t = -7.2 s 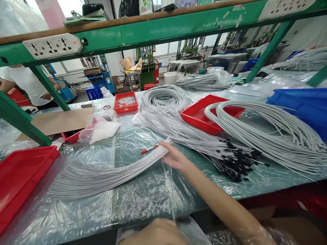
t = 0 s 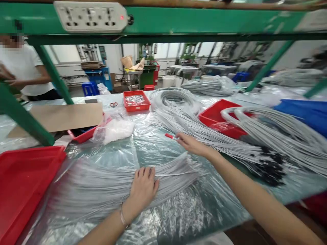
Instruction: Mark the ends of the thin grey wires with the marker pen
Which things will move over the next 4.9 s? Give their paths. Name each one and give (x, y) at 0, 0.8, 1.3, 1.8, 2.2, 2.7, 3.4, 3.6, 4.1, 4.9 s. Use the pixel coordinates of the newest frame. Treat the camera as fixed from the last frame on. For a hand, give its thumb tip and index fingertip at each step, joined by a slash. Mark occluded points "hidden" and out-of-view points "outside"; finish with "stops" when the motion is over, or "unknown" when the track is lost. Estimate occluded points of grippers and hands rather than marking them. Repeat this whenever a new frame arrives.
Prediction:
large bundle of thin grey wires: (120, 187) (147, 184) stops
white marker pen with red tip: (175, 138) (183, 163) (214, 157) (263, 147) (257, 180) (303, 191) (246, 180) (244, 182) (271, 148) (260, 181)
red marker cap: (169, 135) (173, 158) (173, 177) (173, 203) (219, 206) (252, 226) (246, 204) (238, 209) (221, 159) (221, 159)
right hand: (175, 140)/(173, 140) (181, 166)/(175, 165) (181, 199)/(188, 200) (251, 154)/(249, 160) (257, 168)/(260, 187) (318, 208)/(280, 178) (229, 180)/(240, 185) (227, 178)/(236, 182) (253, 156)/(248, 153) (241, 179)/(231, 171)

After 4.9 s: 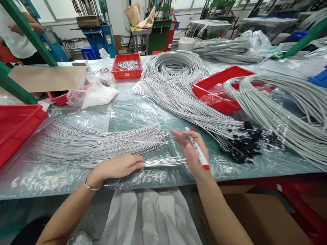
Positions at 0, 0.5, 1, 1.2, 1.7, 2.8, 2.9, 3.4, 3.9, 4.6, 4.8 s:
white marker pen with red tip: (197, 148) (195, 154) (181, 166) (175, 167) (178, 163) (174, 161) (173, 161) (178, 162) stops
small bunch of thin grey wires: (105, 165) (97, 161) (97, 160) (97, 160) (97, 159) (96, 161) (97, 163) (98, 163) (95, 162) stops
left hand: (146, 163)/(141, 172) (158, 157)/(149, 164) (158, 155)/(154, 164) (159, 154)/(153, 165) (158, 154)/(151, 164) (158, 157)/(156, 166) (159, 158)/(156, 167) (163, 156)/(154, 164) (158, 149)/(153, 157) (161, 158)/(149, 163) (160, 158)/(148, 164)
right hand: (184, 146)/(180, 138) (182, 146)/(180, 139) (170, 163)/(170, 147) (165, 165)/(168, 146) (163, 162)/(172, 140) (160, 153)/(163, 162) (159, 155)/(162, 163) (166, 152)/(168, 163) stops

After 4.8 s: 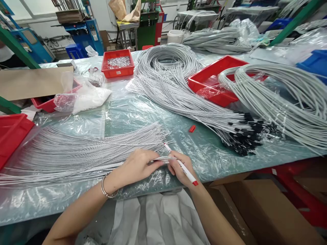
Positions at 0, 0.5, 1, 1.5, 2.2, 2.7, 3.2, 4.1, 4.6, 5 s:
white marker pen with red tip: (181, 165) (181, 164) (181, 173) (183, 170) (187, 167) (176, 176) (183, 171) (183, 176) (219, 177) (208, 178)
small bunch of thin grey wires: (92, 176) (92, 175) (91, 175) (90, 175) (89, 172) (90, 174) (90, 174) (94, 172) (97, 171) (104, 167)
left hand: (164, 162)/(152, 169) (165, 165)/(154, 171) (161, 157)/(152, 166) (164, 164)/(159, 173) (162, 163)/(152, 173) (161, 159)/(149, 168) (167, 171)/(155, 176) (163, 161)/(154, 170) (166, 169)/(154, 177) (165, 168)/(155, 175)
right hand: (168, 156)/(172, 168) (167, 156)/(173, 169) (170, 164)/(169, 148) (167, 164)/(167, 163) (172, 158)/(165, 157) (166, 166)/(161, 153) (168, 162)/(172, 172) (172, 166)/(170, 152) (200, 164)/(196, 164) (181, 163)/(183, 174)

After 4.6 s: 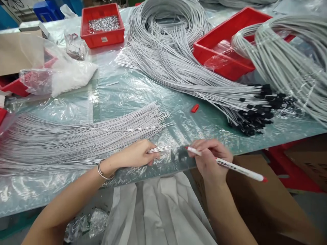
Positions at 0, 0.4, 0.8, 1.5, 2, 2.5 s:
white marker pen with red tip: (226, 164) (211, 164) (205, 164) (205, 165) (218, 161) (192, 168)
small bunch of thin grey wires: (82, 165) (86, 163) (88, 164) (89, 165) (89, 164) (80, 164)
right hand: (204, 149)/(198, 150) (180, 149)/(182, 160) (175, 149)/(178, 159) (175, 151)/(180, 161) (200, 142)/(187, 142) (164, 152)/(164, 153)

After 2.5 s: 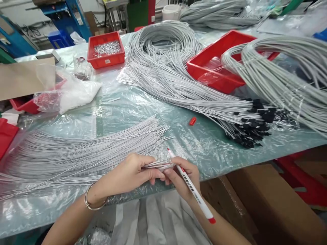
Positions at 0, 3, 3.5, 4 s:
white marker pen with red tip: (191, 186) (161, 86) (181, 79) (222, 167)
small bunch of thin grey wires: (84, 180) (73, 109) (93, 113) (93, 113)
right hand: (164, 169)/(164, 169) (149, 78)/(150, 84) (173, 63)/(171, 68) (191, 144)/(181, 142)

